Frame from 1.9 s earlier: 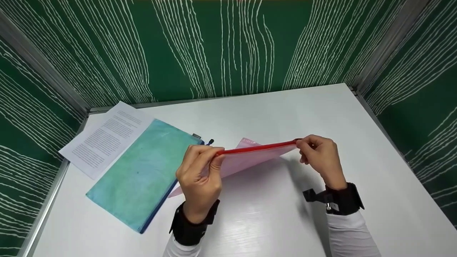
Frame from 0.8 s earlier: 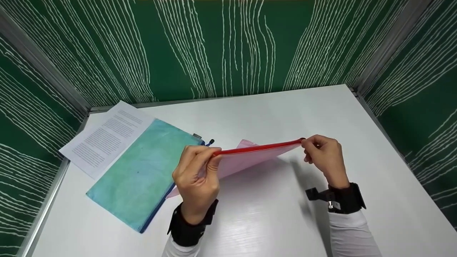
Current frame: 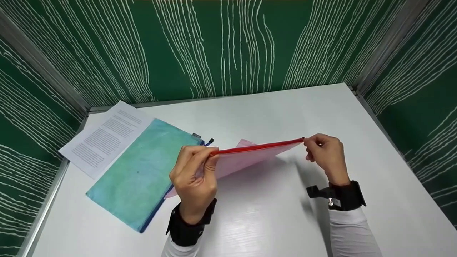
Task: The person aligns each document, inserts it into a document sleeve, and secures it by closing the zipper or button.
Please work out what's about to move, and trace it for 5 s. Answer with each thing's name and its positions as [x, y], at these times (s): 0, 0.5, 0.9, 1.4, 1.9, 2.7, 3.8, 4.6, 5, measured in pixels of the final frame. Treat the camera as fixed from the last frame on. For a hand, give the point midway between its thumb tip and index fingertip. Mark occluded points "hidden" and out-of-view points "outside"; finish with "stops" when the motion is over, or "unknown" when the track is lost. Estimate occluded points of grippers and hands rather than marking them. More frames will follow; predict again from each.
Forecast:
pink zipper sleeve with document inside: [243, 159] [243, 159] [243, 159] [243, 159] [242, 159] [248, 154] [261, 153] [283, 140] [292, 131]
right hand: [314, 141] [316, 141] [317, 141] [318, 141] [315, 141] [288, 148] [298, 145] [326, 131] [337, 127]

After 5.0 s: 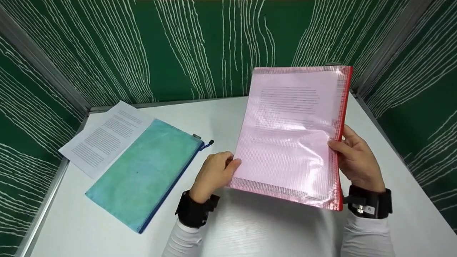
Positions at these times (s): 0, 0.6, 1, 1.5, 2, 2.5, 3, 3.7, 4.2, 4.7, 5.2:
pink zipper sleeve with document inside: [293, 133] [287, 135] [293, 119] [291, 119] [289, 129] stops
left hand: [245, 162] [249, 154] [258, 143] [266, 141] [271, 147] [274, 151] [269, 163] [223, 170] [174, 169] [132, 165] [122, 169]
right hand: [337, 130] [340, 129] [349, 130] [348, 131] [345, 136] [346, 138] [346, 138] [326, 134] [272, 137] [233, 139] [211, 144]

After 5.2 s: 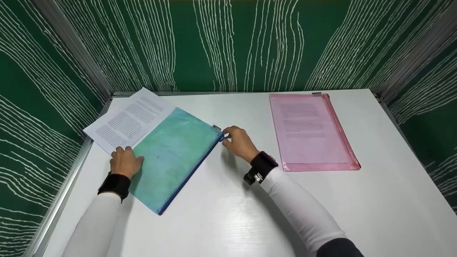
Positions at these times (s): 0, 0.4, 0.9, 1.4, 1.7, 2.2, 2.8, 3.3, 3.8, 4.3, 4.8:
green sleeve with blue zipper: [166, 158] [167, 159] [181, 166] [213, 169] [224, 181] [239, 194] [250, 185] [262, 169] [269, 162] [267, 166] [265, 168]
left hand: [145, 153] [146, 154] [159, 156] [202, 148] [242, 131] [253, 139] [242, 133] [235, 129] [242, 131] [258, 139] [267, 149]
right hand: [233, 136] [231, 136] [241, 136] [255, 121] [252, 127] [258, 140] [271, 153] [294, 143] [304, 133] [277, 139] [273, 147]

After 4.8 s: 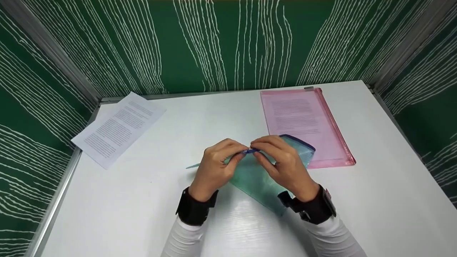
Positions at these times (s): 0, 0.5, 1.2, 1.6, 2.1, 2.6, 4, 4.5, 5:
green sleeve with blue zipper: [254, 173] [254, 174] [254, 176] [254, 179] [252, 180] [250, 180] [249, 181] [247, 178] [245, 174]
left hand: [256, 152] [254, 150] [257, 153] [259, 152] [254, 150] [251, 148] [239, 143] [233, 142] [225, 139]
right hand: [262, 149] [267, 155] [264, 157] [267, 156] [271, 153] [271, 152] [275, 149] [278, 146] [280, 143]

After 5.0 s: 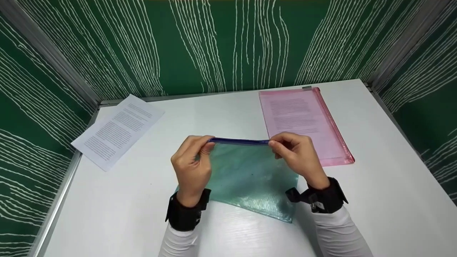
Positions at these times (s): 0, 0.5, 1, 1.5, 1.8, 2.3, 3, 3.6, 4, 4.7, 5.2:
green sleeve with blue zipper: [243, 175] [243, 175] [241, 172] [241, 170] [240, 169] [239, 168] [238, 168] [236, 167] [235, 166] [234, 166] [231, 165]
left hand: [224, 140] [222, 139] [217, 137] [214, 137] [213, 136] [213, 137] [208, 135] [204, 135] [201, 134] [198, 134] [192, 133]
right hand: [279, 143] [280, 143] [282, 141] [286, 139] [288, 138] [288, 136] [293, 135] [295, 135] [297, 134] [300, 133] [305, 131]

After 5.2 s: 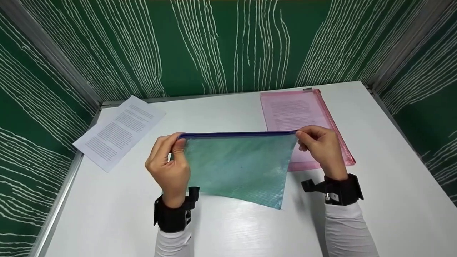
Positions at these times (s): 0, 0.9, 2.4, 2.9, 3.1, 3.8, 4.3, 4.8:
green sleeve with blue zipper: [233, 166] [232, 166] [231, 165] [230, 166] [230, 163] [239, 162] [247, 170] [251, 179]
left hand: [194, 134] [192, 134] [191, 134] [190, 134] [189, 133] [214, 142] [241, 154] [257, 166]
right hand: [305, 133] [310, 132] [313, 132] [308, 134] [301, 136] [282, 138] [286, 136] [286, 141]

